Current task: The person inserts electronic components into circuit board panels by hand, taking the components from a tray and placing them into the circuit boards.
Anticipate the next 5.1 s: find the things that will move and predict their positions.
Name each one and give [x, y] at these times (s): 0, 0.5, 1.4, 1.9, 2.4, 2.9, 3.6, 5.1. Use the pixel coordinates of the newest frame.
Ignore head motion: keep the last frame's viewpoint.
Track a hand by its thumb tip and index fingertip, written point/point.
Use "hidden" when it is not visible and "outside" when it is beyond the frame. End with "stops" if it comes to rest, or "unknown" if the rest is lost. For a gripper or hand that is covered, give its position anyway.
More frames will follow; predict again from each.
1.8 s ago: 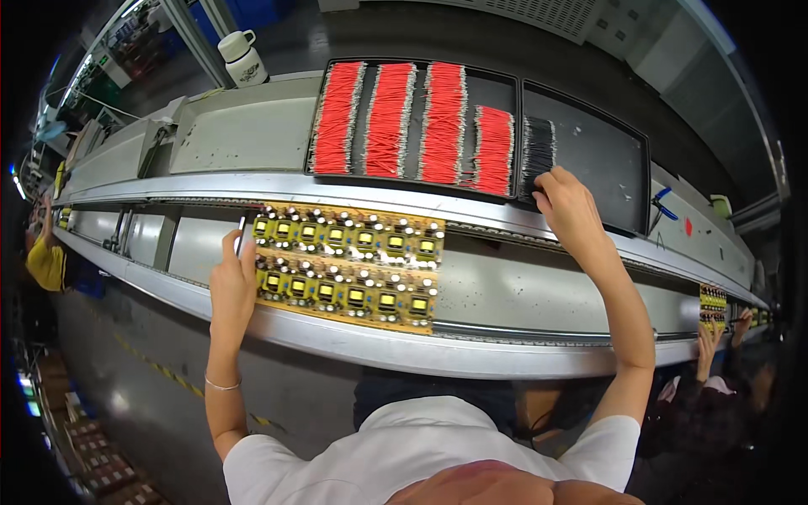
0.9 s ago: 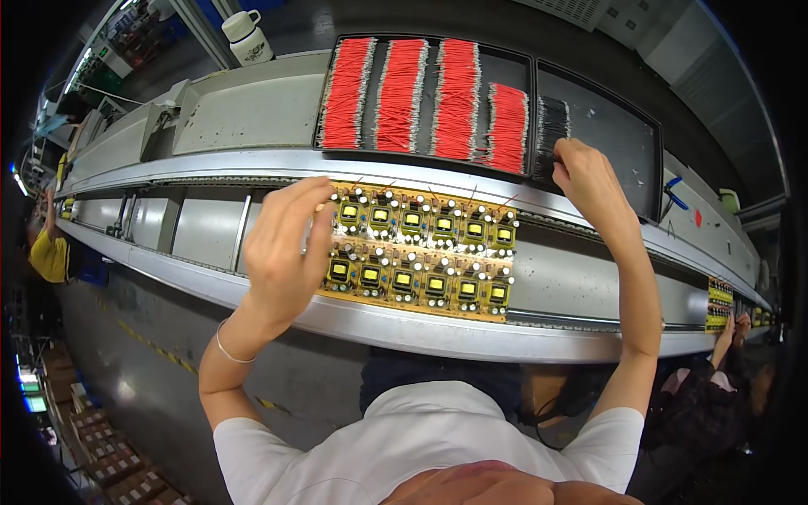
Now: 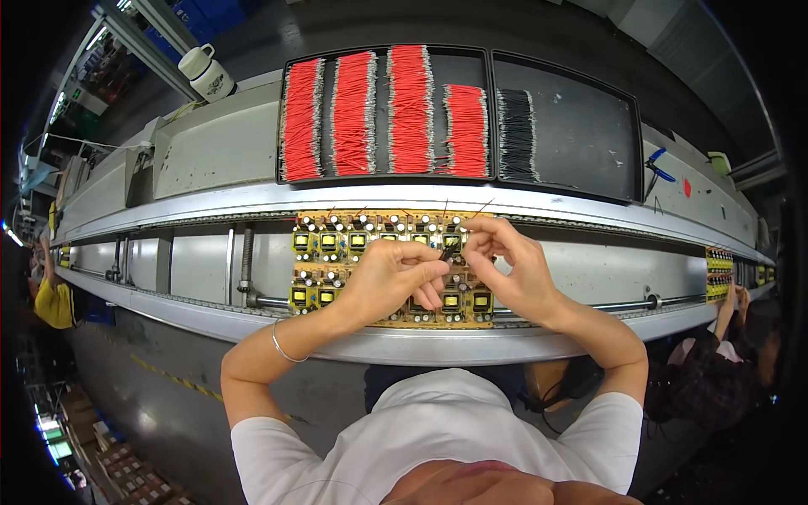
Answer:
bunch of short black wires: [449, 252] [453, 262] [440, 259] [439, 262] [434, 260] [431, 260] [447, 285] [444, 282]
left hand: [444, 271]/[449, 275] [450, 277]/[451, 284] [438, 279]/[442, 280] [434, 277]/[438, 279] [429, 278]/[438, 268] [428, 278]/[434, 267] [439, 299]/[443, 300] [438, 299]/[445, 294]
right hand: [468, 264]/[456, 245] [469, 262]/[455, 239] [516, 225]/[517, 224] [514, 220]/[515, 218] [516, 217]/[516, 215] [514, 225]/[522, 226] [460, 286]/[461, 278] [509, 217]/[511, 213]

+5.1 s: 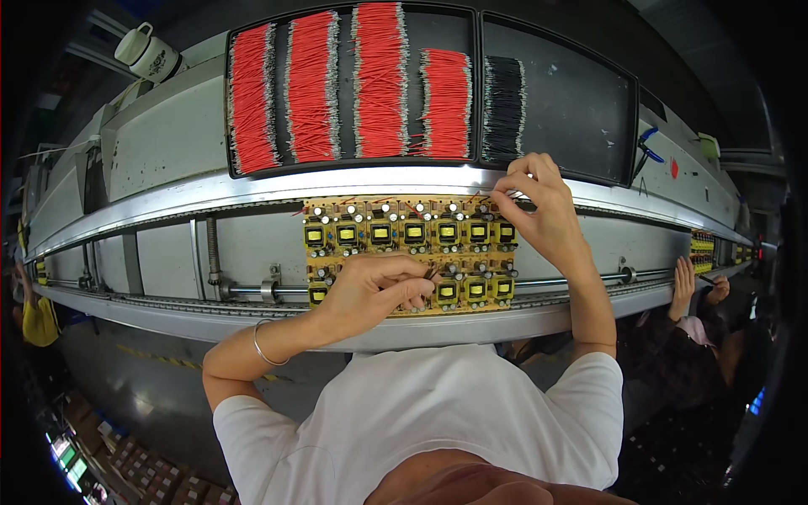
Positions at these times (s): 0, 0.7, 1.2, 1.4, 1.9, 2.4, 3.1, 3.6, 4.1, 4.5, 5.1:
bunch of short black wires: [431, 271] [429, 265] [437, 276] [439, 275] [438, 272] [439, 275] [438, 270] [440, 272] [445, 280] stops
right hand: [498, 197]/[502, 193] [488, 207]/[493, 198] [481, 227]/[479, 221] [489, 196]/[487, 190] [488, 199]/[487, 192] [453, 273]/[448, 266] [446, 270]/[447, 265] [452, 272]/[449, 267] [461, 278]/[453, 274] [503, 191]/[503, 186] [491, 191]/[493, 190]

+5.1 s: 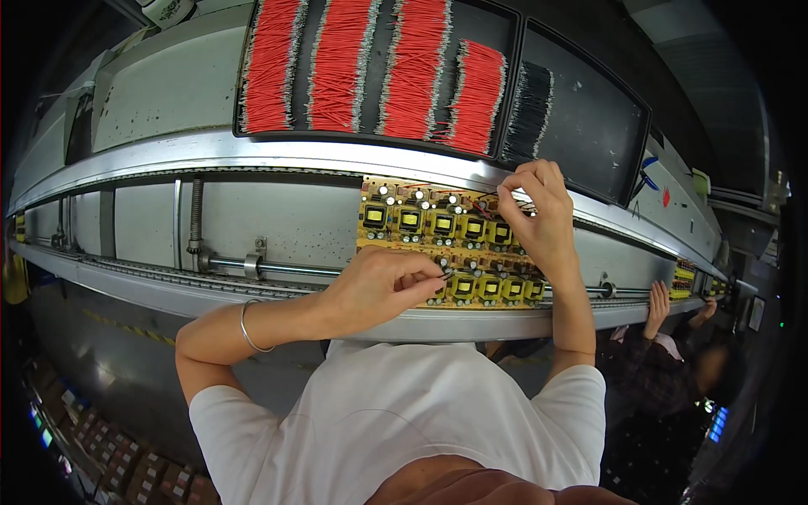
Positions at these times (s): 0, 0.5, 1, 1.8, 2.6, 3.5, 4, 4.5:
right hand: [502, 192]/[505, 191] [502, 203]/[505, 199] [492, 238]/[493, 236] [497, 187]/[498, 183] [493, 190]/[494, 187] [487, 233]/[480, 217] [495, 244]/[490, 235] [501, 218]/[498, 209]

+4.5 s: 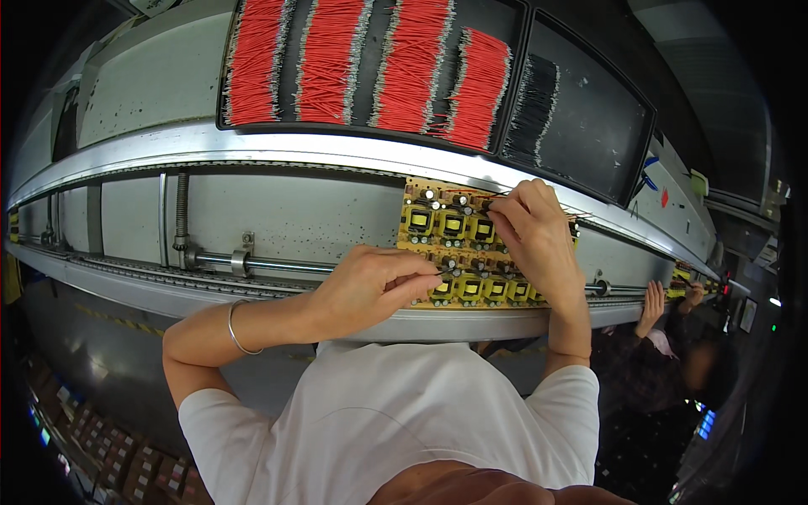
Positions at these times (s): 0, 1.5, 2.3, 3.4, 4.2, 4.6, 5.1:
yellow circuit board panel: [495, 249] [495, 249] [495, 249] [520, 256] [518, 260] [505, 253] [483, 250]
left hand: [427, 288]/[431, 285] [428, 293]/[436, 288] [428, 287]/[431, 286] [433, 245]/[429, 246] [422, 245]/[418, 247] [395, 238]/[389, 240] [370, 205]/[358, 212]
right hand: [497, 217]/[495, 208] [515, 196]/[516, 189] [507, 194]/[506, 189] [514, 194]/[516, 199] [590, 170]/[594, 171] [550, 148]/[551, 145] [532, 138]/[529, 132]

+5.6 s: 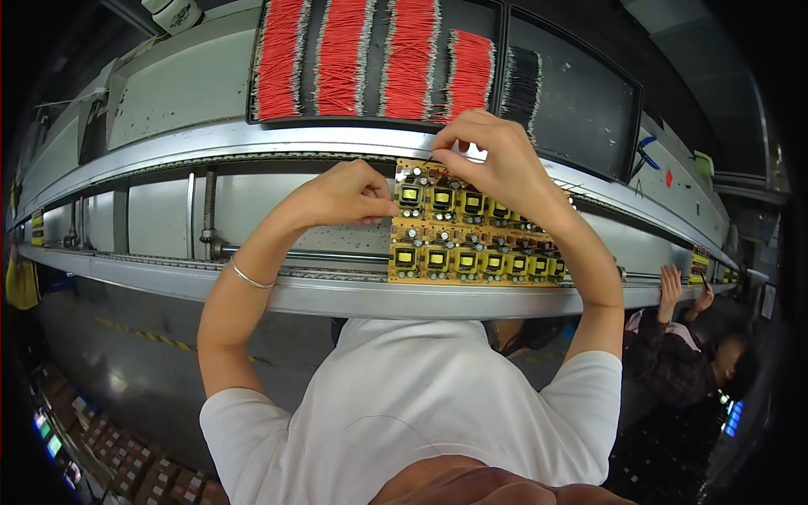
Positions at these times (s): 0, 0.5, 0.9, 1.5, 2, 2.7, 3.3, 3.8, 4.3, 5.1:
yellow circuit board panel: [490, 229] [493, 226] [497, 226] [488, 227] [454, 226] [489, 230] stops
short black wire: [432, 155] [425, 156] [423, 160] [410, 158] [369, 151] [386, 153] [403, 154] stops
left hand: [388, 214]/[379, 220] [399, 218]/[390, 226] [406, 220]/[395, 229] [392, 215]/[382, 224] [365, 213]/[360, 222] [473, 150]/[471, 144] [540, 131]/[543, 130] [535, 124]/[535, 121] [569, 178]/[575, 171] [546, 216]/[547, 212]
right hand: [445, 158]/[441, 152] [436, 156]/[433, 150] [433, 162]/[440, 157] [596, 201]/[597, 196] [579, 254]/[572, 249] [568, 254]/[563, 250] [594, 166]/[593, 159] [566, 141]/[565, 135] [565, 145]/[566, 141] [582, 225]/[576, 217]

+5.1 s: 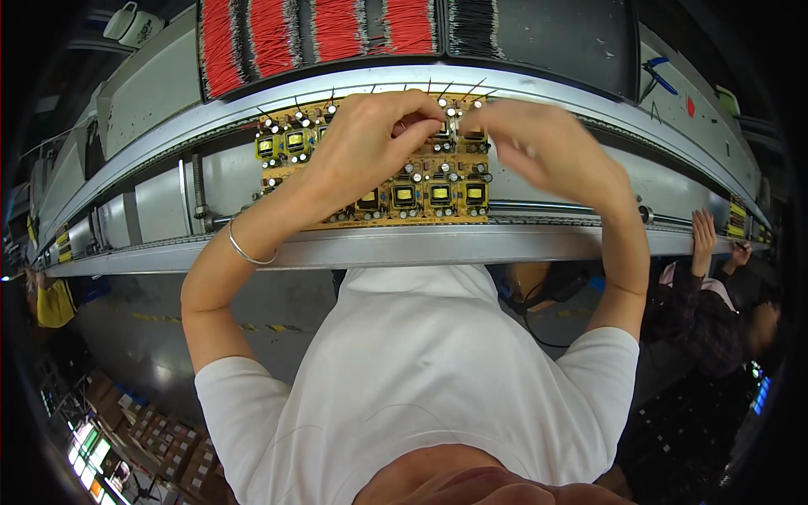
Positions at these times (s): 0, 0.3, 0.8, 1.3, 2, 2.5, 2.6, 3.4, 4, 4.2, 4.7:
yellow circuit board panel: [375, 164] [377, 164] [400, 161] stops
short black wire: [263, 111] [264, 112] [286, 109] [286, 109] [286, 109] [286, 109] [286, 109] hidden hidden hidden hidden
short black wire: hidden hidden hidden [526, 142] [508, 156] [511, 158] [513, 158] [522, 162] stops
left hand: [432, 134]/[436, 129] [442, 132]/[447, 125] [460, 142]/[460, 138] [473, 152]/[466, 152] [483, 169]/[490, 160] [418, 51]/[423, 43] [413, 46]/[416, 38] [412, 36]/[406, 31] [407, 39]/[411, 29] [409, 39]/[416, 26] [423, 26]/[424, 21]
right hand: [498, 140]/[479, 128] [492, 202]/[480, 194] [507, 198]/[488, 186] [532, 148]/[528, 135] [523, 161]/[521, 154] [530, 161]/[528, 156] [533, 163]/[530, 157] [544, 167]/[541, 158] [544, 165]/[544, 160] [563, 167]/[562, 162] [546, 190]/[551, 192]

